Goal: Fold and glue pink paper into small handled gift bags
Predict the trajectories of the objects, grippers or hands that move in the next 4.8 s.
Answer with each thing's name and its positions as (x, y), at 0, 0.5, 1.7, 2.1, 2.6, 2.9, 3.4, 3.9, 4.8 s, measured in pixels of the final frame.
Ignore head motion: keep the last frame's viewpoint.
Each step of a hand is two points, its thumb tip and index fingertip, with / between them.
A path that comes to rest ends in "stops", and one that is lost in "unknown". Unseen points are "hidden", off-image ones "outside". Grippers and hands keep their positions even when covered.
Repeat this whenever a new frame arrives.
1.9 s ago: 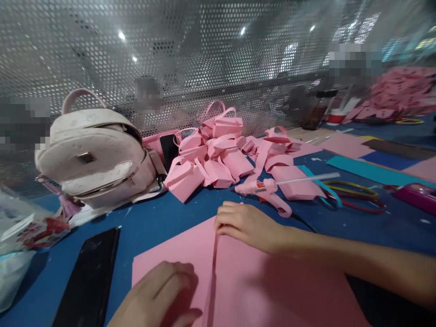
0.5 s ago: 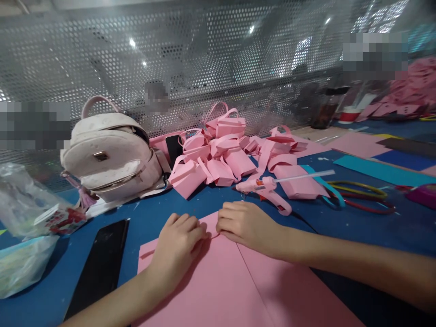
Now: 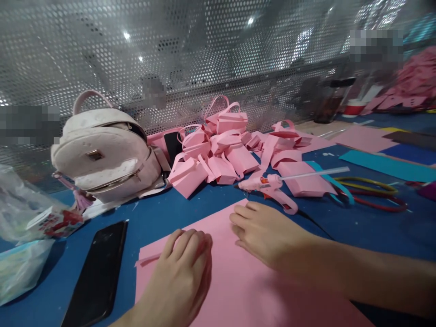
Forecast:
pink paper sheet with a folded edge: (228, 282) (237, 294) outside outside outside outside outside outside outside
left hand: (204, 259)/(216, 243) (204, 264)/(217, 254) (217, 289)/(172, 297) (209, 304)/(162, 312) (230, 320)/(175, 325) (219, 326)/outside (212, 314)/(170, 325) (222, 297)/(177, 314) outside
right hand: (233, 242)/(235, 239) (226, 239)/(229, 232) (210, 226)/(233, 234) (214, 225)/(213, 226) (203, 275)/(209, 281) (222, 236)/(225, 242) (221, 232)/(219, 231) (217, 253)/(218, 258) (235, 223)/(237, 227)

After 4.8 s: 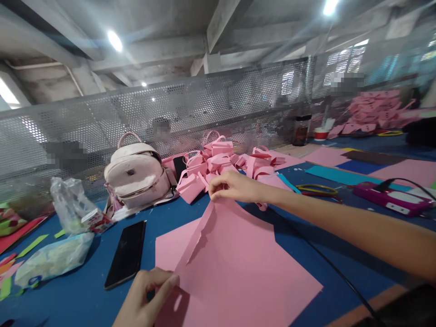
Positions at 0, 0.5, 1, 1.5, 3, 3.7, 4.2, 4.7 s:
pink paper sheet with a folded edge: (228, 259) (208, 270) (203, 274) (193, 275) (226, 265) (221, 268) (249, 272) (239, 276)
left hand: (176, 273)/(173, 292) (177, 217)/(175, 234) (177, 216)/(169, 240) (162, 219)/(161, 233) (211, 213)/(210, 214) (218, 234)/(225, 216) (211, 244)/(216, 223) (207, 233)/(195, 233)
right hand: (212, 197)/(213, 200) (211, 213)/(207, 216) (210, 229)/(211, 231) (251, 233)/(255, 240) (214, 220)/(219, 235) (207, 242)/(198, 192) (209, 187)/(219, 199) (202, 216)/(204, 220)

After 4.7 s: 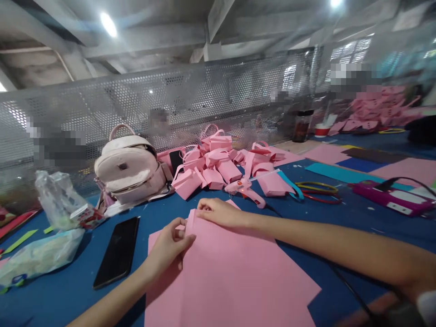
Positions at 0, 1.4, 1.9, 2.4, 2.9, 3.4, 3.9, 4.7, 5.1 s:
pink paper sheet with a folded edge: (235, 277) (222, 240) (220, 239) (218, 239) (215, 238) stops
left hand: (202, 232)/(190, 231) (189, 217)/(188, 229) (192, 215)/(184, 228) (192, 221)/(184, 229) (189, 220)/(179, 231) (189, 221)/(179, 231) (189, 221)/(180, 230) (178, 219)/(174, 232) (178, 220)/(173, 233)
right hand: (198, 213)/(200, 217) (193, 217)/(195, 223) (194, 218)/(201, 222) (195, 218)/(202, 222) (197, 214)/(202, 220) (197, 212)/(202, 218) (198, 209)/(199, 214) (194, 239)/(188, 215) (194, 239)/(186, 215)

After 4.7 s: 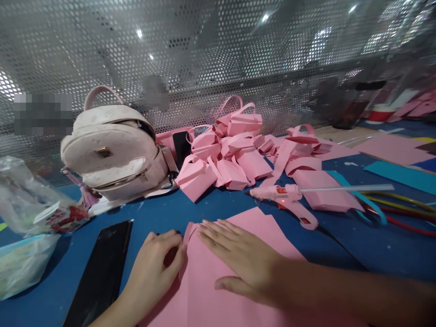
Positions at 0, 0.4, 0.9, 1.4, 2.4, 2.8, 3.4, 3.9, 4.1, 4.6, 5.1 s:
pink paper sheet with a folded edge: (245, 282) (246, 284) (247, 284) (244, 283) (246, 286) (237, 307) outside outside outside (174, 323) (185, 325)
left hand: (184, 242)/(178, 262) (184, 245)/(177, 265) (185, 243)/(176, 266) (186, 251)/(176, 273) (186, 262)/(183, 277) (192, 281)/(182, 267) (194, 273)/(180, 272) (222, 280)/(201, 296) (221, 272)/(203, 289) (213, 268)/(207, 292) (222, 261)/(207, 287)
right hand: (211, 290)/(198, 235) (210, 291)/(195, 237) (210, 292)/(194, 237) (212, 293)/(195, 238) (213, 272)/(198, 228) (220, 233)/(217, 222) outside/(232, 322) (216, 297)/(235, 292) (217, 274)/(232, 287) (223, 266)/(233, 278) (214, 262)/(226, 269)

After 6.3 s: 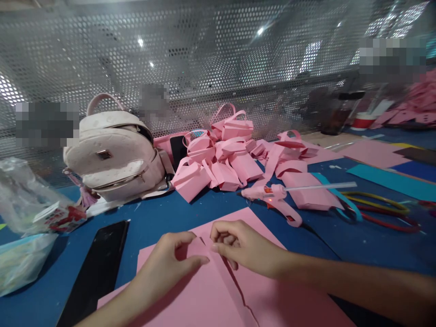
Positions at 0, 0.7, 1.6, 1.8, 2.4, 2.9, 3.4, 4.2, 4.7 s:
pink paper sheet with a folded edge: (184, 302) (191, 298) (188, 292) (187, 291) (180, 286) (181, 296) (180, 292) (177, 279) (173, 271)
left hand: (204, 253)/(193, 262) (208, 257)/(198, 267) (203, 264)/(201, 255) (200, 264)/(195, 266) (190, 246)/(188, 249) (195, 260)/(194, 260) (194, 259)/(194, 257) (200, 282)/(213, 269) (197, 282)/(211, 268)
right hand: (211, 246)/(218, 249) (212, 244)/(227, 254) (213, 250)/(230, 255) (211, 249)/(231, 254) (212, 247)/(224, 253) (213, 248)/(225, 254) (214, 253)/(227, 256) (218, 245)/(226, 254) (219, 249)/(228, 253)

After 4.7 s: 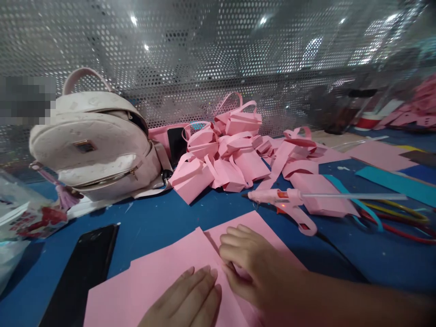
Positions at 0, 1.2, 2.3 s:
left hand: (202, 311)/(218, 289) (203, 317)/(221, 292) (215, 318)/(218, 277)

